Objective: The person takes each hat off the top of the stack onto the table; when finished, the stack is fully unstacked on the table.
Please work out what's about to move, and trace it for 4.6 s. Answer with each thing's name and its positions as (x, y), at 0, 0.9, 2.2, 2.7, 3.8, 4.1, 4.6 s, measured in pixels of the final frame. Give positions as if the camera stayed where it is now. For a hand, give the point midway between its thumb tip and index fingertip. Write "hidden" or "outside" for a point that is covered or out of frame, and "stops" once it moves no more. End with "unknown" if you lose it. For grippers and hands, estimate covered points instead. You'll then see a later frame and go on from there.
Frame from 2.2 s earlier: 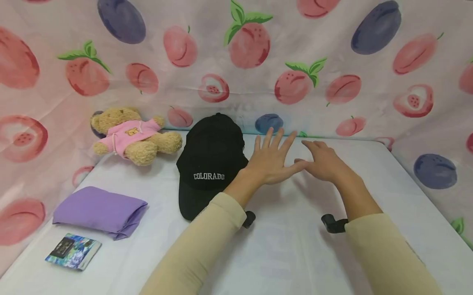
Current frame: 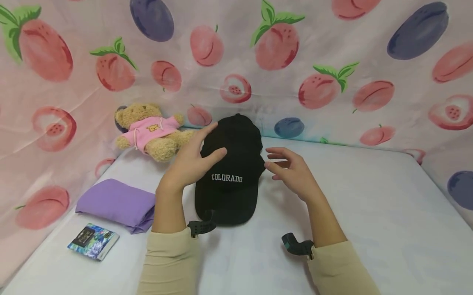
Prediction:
black COLORADO baseball cap: (229, 170) (229, 170) (236, 165) (243, 162) (266, 160) (273, 160) (287, 163)
left hand: (224, 137) (210, 159) (218, 148) (225, 142) (244, 140) (252, 139) (264, 143)
right hand: (267, 156) (255, 163) (266, 152) (276, 147) (299, 141) (306, 141) (319, 143)

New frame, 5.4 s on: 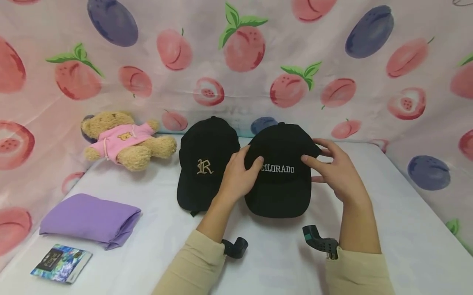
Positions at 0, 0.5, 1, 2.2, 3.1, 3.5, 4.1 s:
black COLORADO baseball cap: (279, 169) (287, 171) (293, 171) (305, 171) (313, 170) stops
left hand: (257, 151) (265, 154) (272, 154) (284, 154) (291, 163) stops
right hand: (308, 146) (314, 153) (321, 153) (332, 154) (339, 157) (335, 161) (332, 163)

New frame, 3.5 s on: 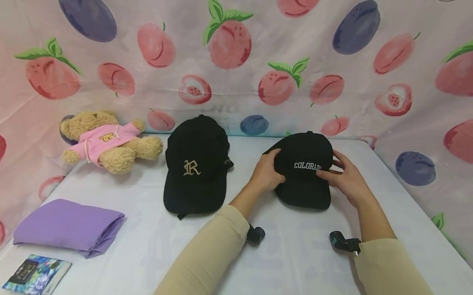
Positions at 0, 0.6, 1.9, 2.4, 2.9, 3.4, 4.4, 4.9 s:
black COLORADO baseball cap: (304, 168) (304, 167) (310, 166) (312, 164) (315, 163) (319, 163) (327, 160) (333, 159)
left hand: (282, 162) (284, 163) (291, 164) (289, 166) (287, 169) (280, 174) (271, 173) (265, 178)
right hand: (324, 159) (321, 161) (326, 159) (329, 158) (334, 157) (337, 156) (346, 154) (351, 152)

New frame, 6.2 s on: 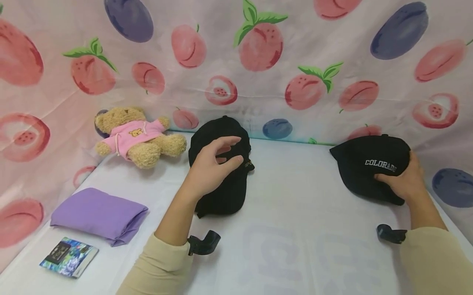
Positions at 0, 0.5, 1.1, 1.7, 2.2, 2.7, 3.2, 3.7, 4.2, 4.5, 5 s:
black COLORADO baseball cap: (372, 167) (377, 166) (379, 165) stops
left hand: (243, 149) (213, 142) (202, 149) (199, 158) (196, 162) (197, 164) stops
right hand: (396, 162) (401, 160) (405, 161) (406, 161) (406, 161) (406, 162) (407, 160) (401, 161) (393, 157) (388, 157) (365, 156)

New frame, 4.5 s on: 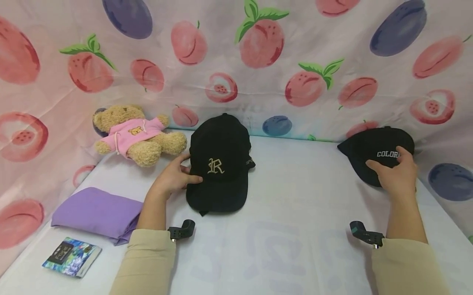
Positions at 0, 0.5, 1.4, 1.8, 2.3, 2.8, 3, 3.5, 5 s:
right hand: (387, 153) (365, 152) (338, 149) (326, 148) (309, 147) (292, 150) (285, 151) (272, 155) (244, 165)

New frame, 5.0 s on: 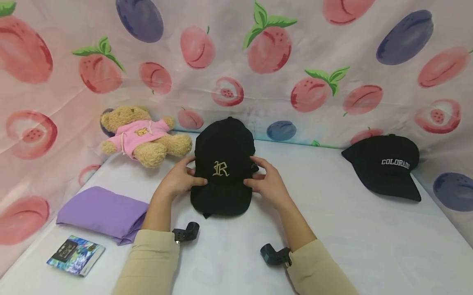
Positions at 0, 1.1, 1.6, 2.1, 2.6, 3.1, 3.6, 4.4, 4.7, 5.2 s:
black baseball cap with gold R: (222, 166) (224, 163) (226, 162) (228, 161) (231, 160) (236, 159) (240, 158) (246, 158) (249, 158) (253, 159)
left hand: (203, 168) (205, 165) (206, 163) (207, 161) (210, 159) (214, 158) (218, 158) (224, 158) (226, 159) (230, 159)
right hand: (249, 168) (250, 167) (252, 164) (255, 161) (259, 159) (263, 157) (268, 155) (275, 154) (278, 154) (283, 154)

